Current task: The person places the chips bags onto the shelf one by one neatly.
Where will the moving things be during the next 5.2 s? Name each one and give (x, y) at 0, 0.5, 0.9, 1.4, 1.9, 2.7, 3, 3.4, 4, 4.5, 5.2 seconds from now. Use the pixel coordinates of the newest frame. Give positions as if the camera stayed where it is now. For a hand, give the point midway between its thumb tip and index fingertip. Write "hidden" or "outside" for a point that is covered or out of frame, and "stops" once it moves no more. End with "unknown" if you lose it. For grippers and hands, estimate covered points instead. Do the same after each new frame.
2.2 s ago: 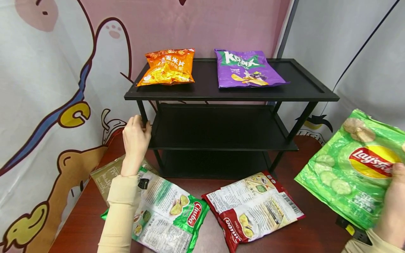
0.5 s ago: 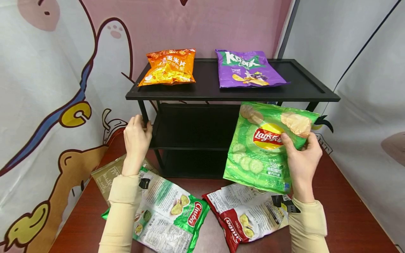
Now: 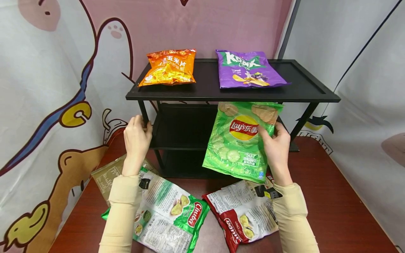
green Lay's chips bag: (240, 141) (221, 137) (215, 135) (215, 133) (211, 131) (195, 127) (192, 126) (186, 126) stops
right hand: (267, 123) (249, 120) (243, 123) (214, 149) (208, 156) (194, 152) (192, 151) (188, 150) (185, 147) (193, 156) (226, 189)

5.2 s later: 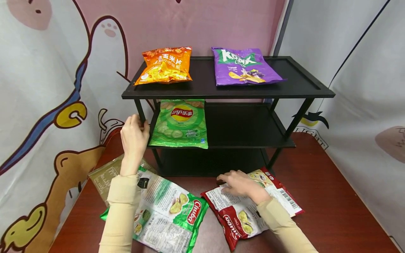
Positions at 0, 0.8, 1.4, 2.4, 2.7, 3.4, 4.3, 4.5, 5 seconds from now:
red and white Chuba cassava chips bag: (251, 207) (253, 203) (251, 187) (252, 187) (249, 200) (258, 204) (258, 208) (258, 208) (255, 196)
right hand: (224, 186) (237, 186) (246, 176) (259, 192) (259, 211) (249, 188) (253, 189) (252, 188) (254, 178)

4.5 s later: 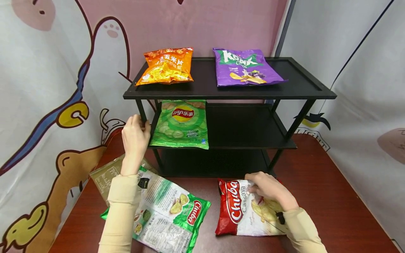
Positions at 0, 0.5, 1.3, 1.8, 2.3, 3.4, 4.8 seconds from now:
red and white Chuba cassava chips bag: (258, 209) (252, 195) (253, 159) (252, 145) (248, 141) (248, 135) (239, 129)
right hand: (252, 189) (254, 179) (279, 145) (280, 131) (274, 128) (252, 154) (236, 149)

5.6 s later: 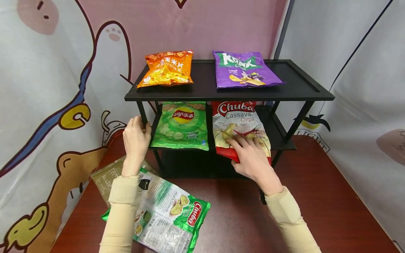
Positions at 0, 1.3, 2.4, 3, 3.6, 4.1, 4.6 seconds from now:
left hand: (150, 123) (149, 124) (149, 124) (149, 124) (149, 124) (150, 124) (155, 146)
right hand: (235, 149) (239, 143) (239, 144) (241, 147) (307, 122) stops

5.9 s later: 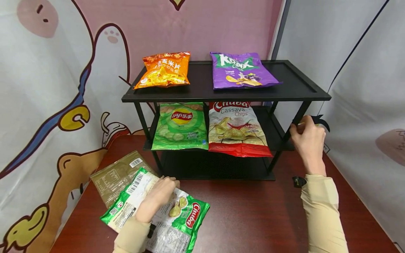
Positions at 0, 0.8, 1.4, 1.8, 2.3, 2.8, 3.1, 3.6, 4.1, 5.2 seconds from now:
green and white Chuba cassava chips bag: (158, 214) (162, 204) (167, 187) (165, 187) (164, 197) (168, 203) (169, 206) (169, 206) (170, 205) (179, 196)
left hand: (178, 193) (181, 188) (177, 172) (171, 182) (171, 205) unknown

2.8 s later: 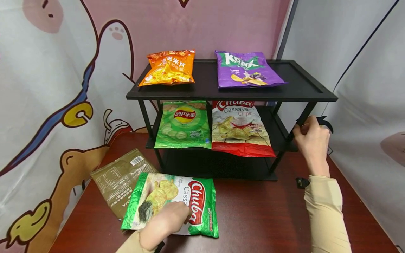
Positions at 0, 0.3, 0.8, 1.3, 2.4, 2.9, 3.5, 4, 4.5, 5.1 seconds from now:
green and white Chuba cassava chips bag: (170, 201) (171, 205) (171, 205) (172, 204) (181, 195) (180, 196) (179, 194) (181, 187) (186, 176) (188, 180)

